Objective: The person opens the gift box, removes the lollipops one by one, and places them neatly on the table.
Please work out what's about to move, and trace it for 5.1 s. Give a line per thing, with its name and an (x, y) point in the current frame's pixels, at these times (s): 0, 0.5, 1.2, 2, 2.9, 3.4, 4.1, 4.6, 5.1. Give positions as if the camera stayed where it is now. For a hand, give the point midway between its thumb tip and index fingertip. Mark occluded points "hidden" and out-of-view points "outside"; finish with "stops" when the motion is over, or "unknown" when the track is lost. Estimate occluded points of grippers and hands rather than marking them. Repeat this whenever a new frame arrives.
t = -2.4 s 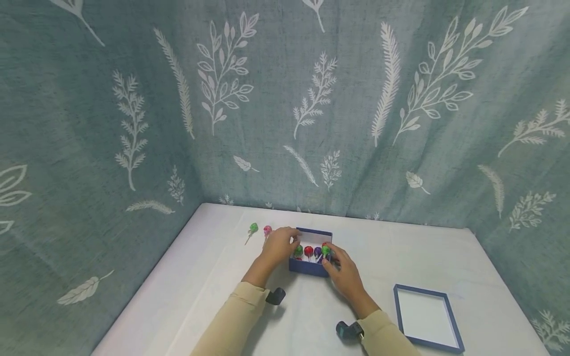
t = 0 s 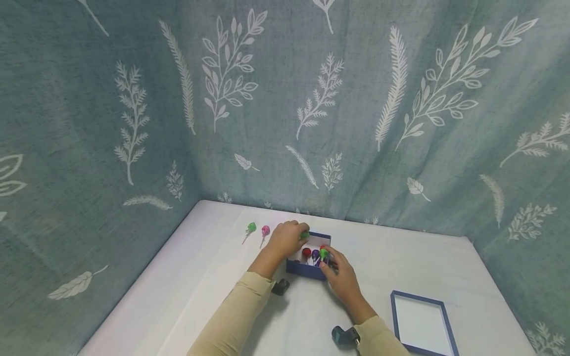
green lollipop: (305, 235) (299, 221) (271, 216) (243, 214) (238, 221) stops
left hand: (300, 233) (294, 221) (268, 214) (240, 214) (234, 221) (234, 221) (238, 216) (260, 223) (284, 234)

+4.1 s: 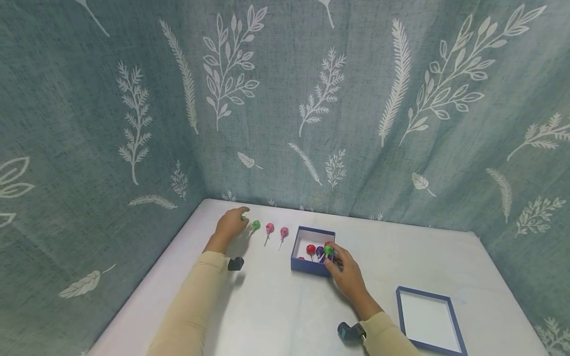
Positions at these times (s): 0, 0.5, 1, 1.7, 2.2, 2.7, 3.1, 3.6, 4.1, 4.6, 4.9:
red lollipop: (311, 250) (311, 250) (311, 250) (312, 250) (312, 250) (313, 244) (313, 239) (313, 232) (297, 216) (264, 210) (245, 208)
left hand: (242, 214) (263, 220) (287, 232) (306, 243) (304, 247) (304, 252) (306, 246) (308, 230) (292, 215) (260, 209) (241, 208)

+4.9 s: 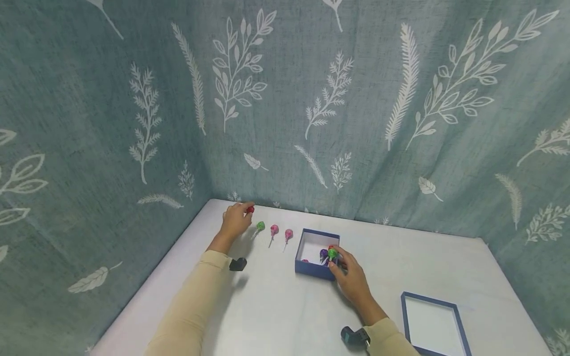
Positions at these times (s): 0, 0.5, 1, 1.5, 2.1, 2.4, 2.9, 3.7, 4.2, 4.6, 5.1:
red lollipop: (250, 209) (234, 213) (234, 216) (235, 216) (234, 217) (234, 218) (235, 218) hidden hidden (234, 218) (234, 218)
left hand: (246, 208) (230, 212) (230, 214) (229, 216) (226, 216) (227, 217) (226, 217) (233, 212) (251, 215) (270, 221) (295, 233)

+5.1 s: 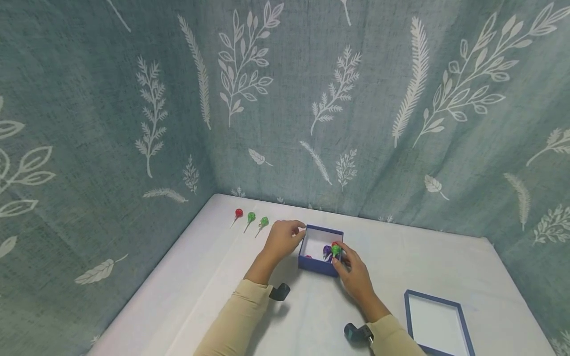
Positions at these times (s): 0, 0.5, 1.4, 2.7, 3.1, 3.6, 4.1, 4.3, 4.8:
green lollipop: (336, 250) (336, 250) (339, 250) (331, 242) (324, 234) (299, 239) (280, 253) (278, 257) (280, 259)
left hand: (299, 229) (325, 242) (329, 246) (326, 245) (318, 234) (296, 239) (277, 253) (275, 256) (277, 260)

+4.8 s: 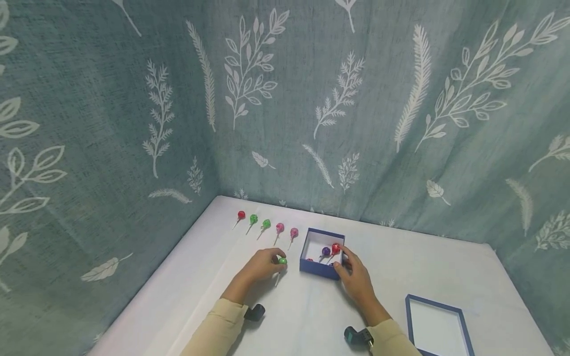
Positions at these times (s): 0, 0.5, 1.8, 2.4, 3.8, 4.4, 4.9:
purple lollipop: (326, 251) (326, 251) (326, 251) (326, 251) hidden (333, 242) (331, 240)
left hand: (279, 262) (280, 260) (296, 246) (319, 244) (324, 248) (326, 246) (325, 242)

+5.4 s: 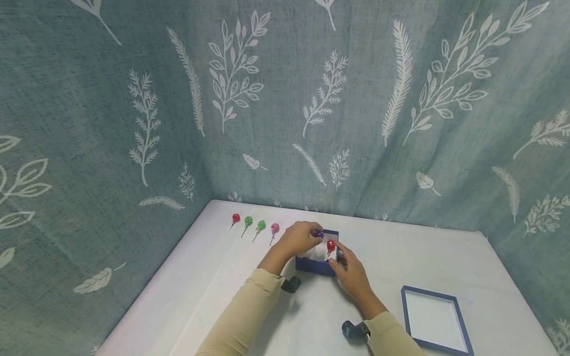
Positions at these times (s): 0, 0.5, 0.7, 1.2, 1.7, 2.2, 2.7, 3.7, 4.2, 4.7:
purple lollipop: (319, 234) (308, 233) (304, 234) (289, 237) (272, 244) (263, 252) (261, 254) hidden hidden (261, 258)
left hand: (315, 235) (304, 234) (300, 234) (285, 237) (269, 245) (259, 252) (258, 255) (277, 240) (299, 235) (315, 238)

